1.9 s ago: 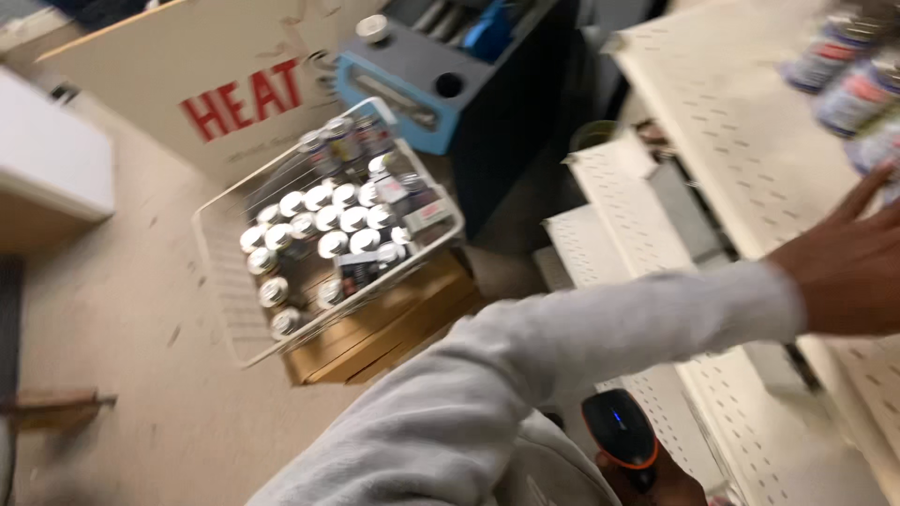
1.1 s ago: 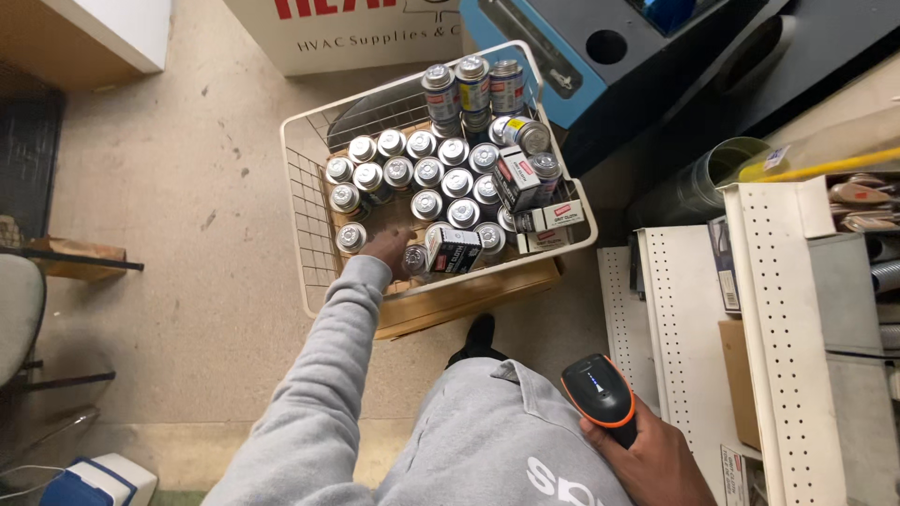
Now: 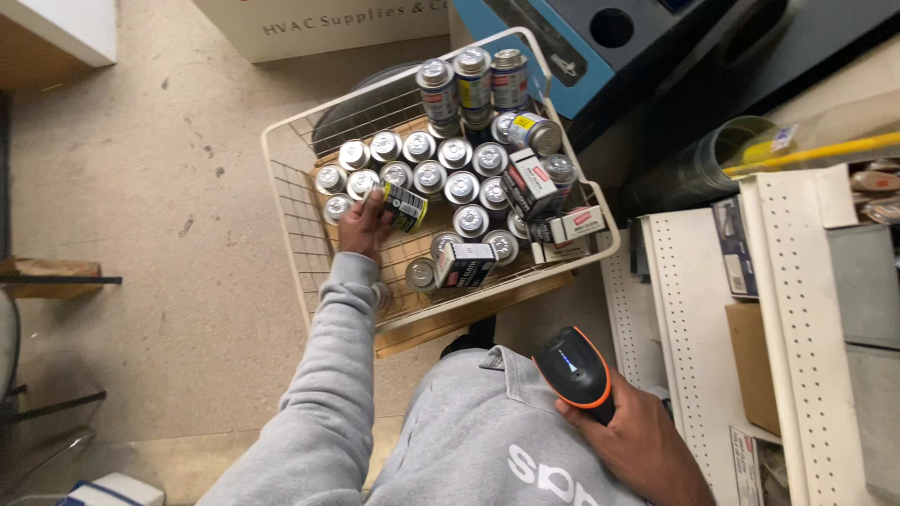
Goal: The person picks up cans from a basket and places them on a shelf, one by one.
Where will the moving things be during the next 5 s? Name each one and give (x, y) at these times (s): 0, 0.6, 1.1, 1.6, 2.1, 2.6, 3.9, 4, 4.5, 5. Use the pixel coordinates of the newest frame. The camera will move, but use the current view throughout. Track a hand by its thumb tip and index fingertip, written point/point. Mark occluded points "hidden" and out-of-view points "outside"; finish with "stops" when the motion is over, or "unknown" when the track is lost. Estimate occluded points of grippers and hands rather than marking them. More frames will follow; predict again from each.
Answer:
black and orange barcode scanner: (574, 370) (501, 333) (510, 345) (579, 377) outside outside outside outside outside (678, 466)
yellow and black label can: (402, 207) (418, 242) (427, 248) (479, 257) outside outside outside outside outside outside
left hand: (385, 194)/(388, 190) (395, 197)/(426, 221) (412, 200)/(436, 209) (464, 208)/(472, 225) outside outside outside outside outside (718, 426)/(714, 408)
right hand: (555, 403)/(575, 364) (499, 380)/(514, 346) (508, 393)/(521, 357) (570, 418)/(598, 395) outside outside outside outside outside (665, 499)/(676, 473)

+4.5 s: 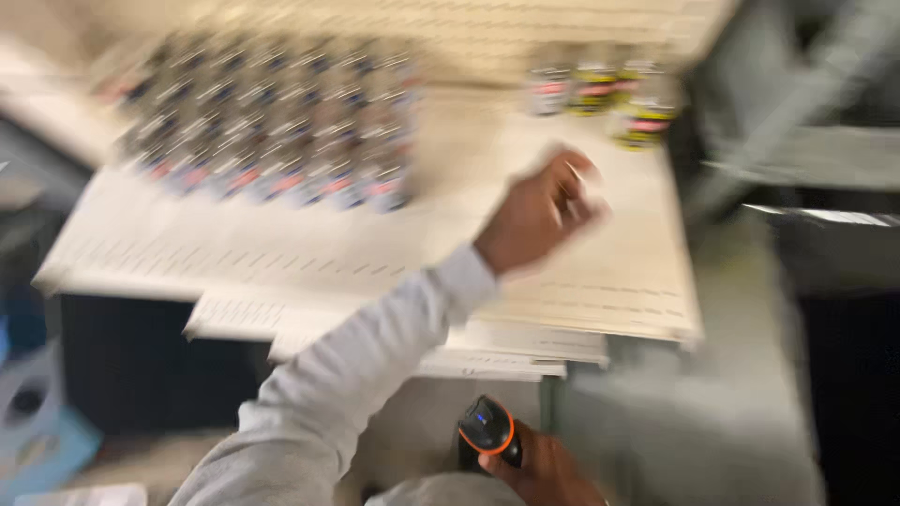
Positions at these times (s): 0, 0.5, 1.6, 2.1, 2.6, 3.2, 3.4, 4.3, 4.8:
black and orange barcode scanner: (488, 427) (374, 468) outside outside outside outside outside (380, 483) (461, 454)
blue label can with yellow sticker: outside outside outside outside outside outside outside (256, 396) (376, 238)
left hand: (584, 221)/(570, 187) (270, 483)/(265, 474) outside outside outside outside outside (287, 434)/(269, 360) (402, 253)/(361, 205)
right hand: (480, 458)/(488, 436) (385, 501)/(390, 464) outside outside outside outside outside outside/(389, 501) (451, 483)/(459, 476)

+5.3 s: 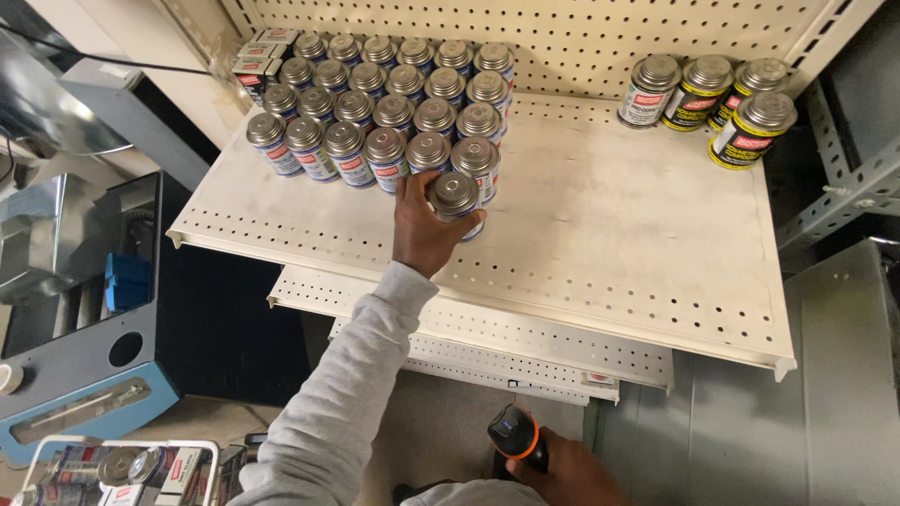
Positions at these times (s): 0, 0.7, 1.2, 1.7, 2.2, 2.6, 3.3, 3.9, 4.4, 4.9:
black and orange barcode scanner: (515, 434) (479, 449) (388, 474) outside outside outside outside outside (381, 456) (437, 420)
blue label can: outside outside outside outside outside outside outside outside (197, 244) (250, 176)
left hand: (479, 218)/(439, 175) (472, 242)/(416, 203) outside outside outside outside outside outside/(129, 486) (235, 257)/(192, 216) (283, 178)/(239, 155)
right hand: (506, 463)/(517, 445) (473, 478)/(473, 454) outside/(402, 464) outside outside outside outside outside (364, 494)/(390, 469) (426, 449)/(438, 415)

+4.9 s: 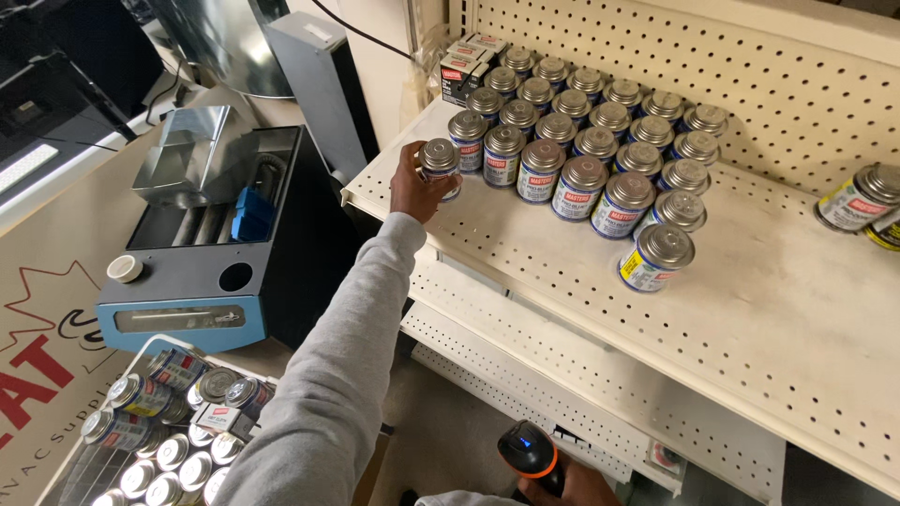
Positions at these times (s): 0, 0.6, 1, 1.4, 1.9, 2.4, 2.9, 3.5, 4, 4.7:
black and orange barcode scanner: (530, 453) (527, 444) (503, 441) (436, 468) (401, 496) outside outside outside outside (508, 483)
blue label can: (210, 498) (210, 498) (210, 498) (210, 498) outside outside outside outside (248, 411) (464, 206)
left hand: (461, 178)/(428, 145) (456, 192)/(431, 167) (348, 366)/(333, 344) outside/(205, 500) (241, 502)/(207, 501) outside outside outside (287, 425)/(255, 367) (489, 217)/(445, 182)
right hand: (518, 479)/(526, 447) (523, 476)/(530, 444) (512, 453)/(507, 439) (438, 500)/(451, 466) outside/(417, 484) outside outside outside outside outside/(508, 489)

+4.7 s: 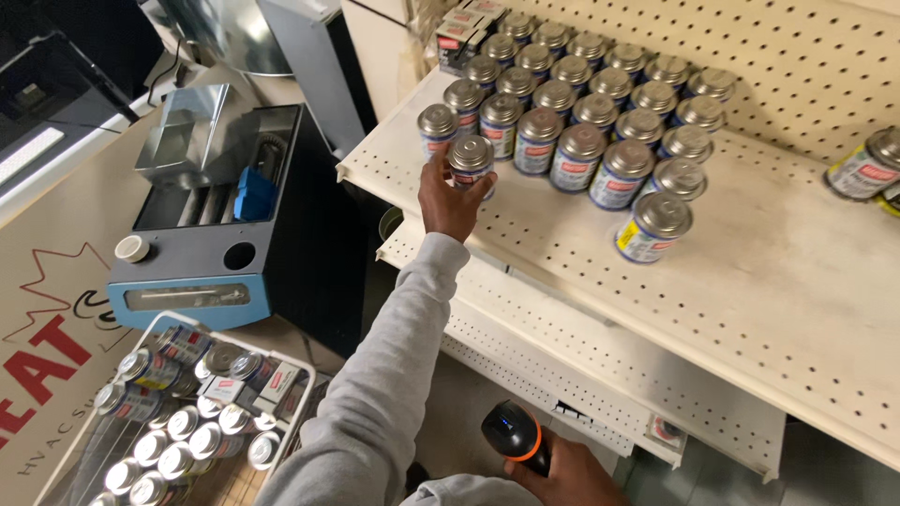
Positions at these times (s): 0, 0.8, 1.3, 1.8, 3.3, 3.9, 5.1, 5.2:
black and orange barcode scanner: (515, 434) (530, 421) (506, 421) (425, 458) outside outside (286, 504) (290, 502)
grey label can: outside outside outside hidden (197, 499) (233, 480) stops
left hand: (496, 178)/(452, 143) (485, 165)/(449, 143) (392, 309)/(368, 284) outside (171, 490)/(204, 472) (221, 457)/(238, 462) stops
right hand: (503, 466)/(515, 441) (528, 454)/(543, 445) (509, 450)/(524, 431) (429, 490)/(431, 439) outside outside stops

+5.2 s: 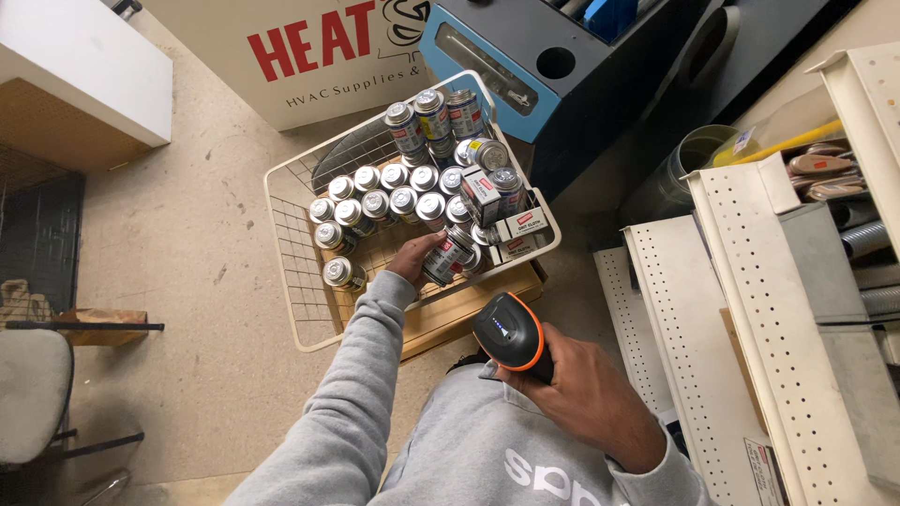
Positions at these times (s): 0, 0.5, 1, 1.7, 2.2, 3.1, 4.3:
black and orange barcode scanner: (512, 335) (594, 372) (723, 488) outside outside outside (524, 353)
grey label can: (449, 256) (563, 239) outside outside outside hidden hidden
left hand: (446, 232)/(456, 242) (547, 247)/(555, 209) outside outside outside outside (355, 274)/(329, 250)
right hand: (494, 374)/(513, 350) (574, 399)/(596, 394) (692, 499)/(697, 501) outside outside outside (508, 381)/(532, 356)

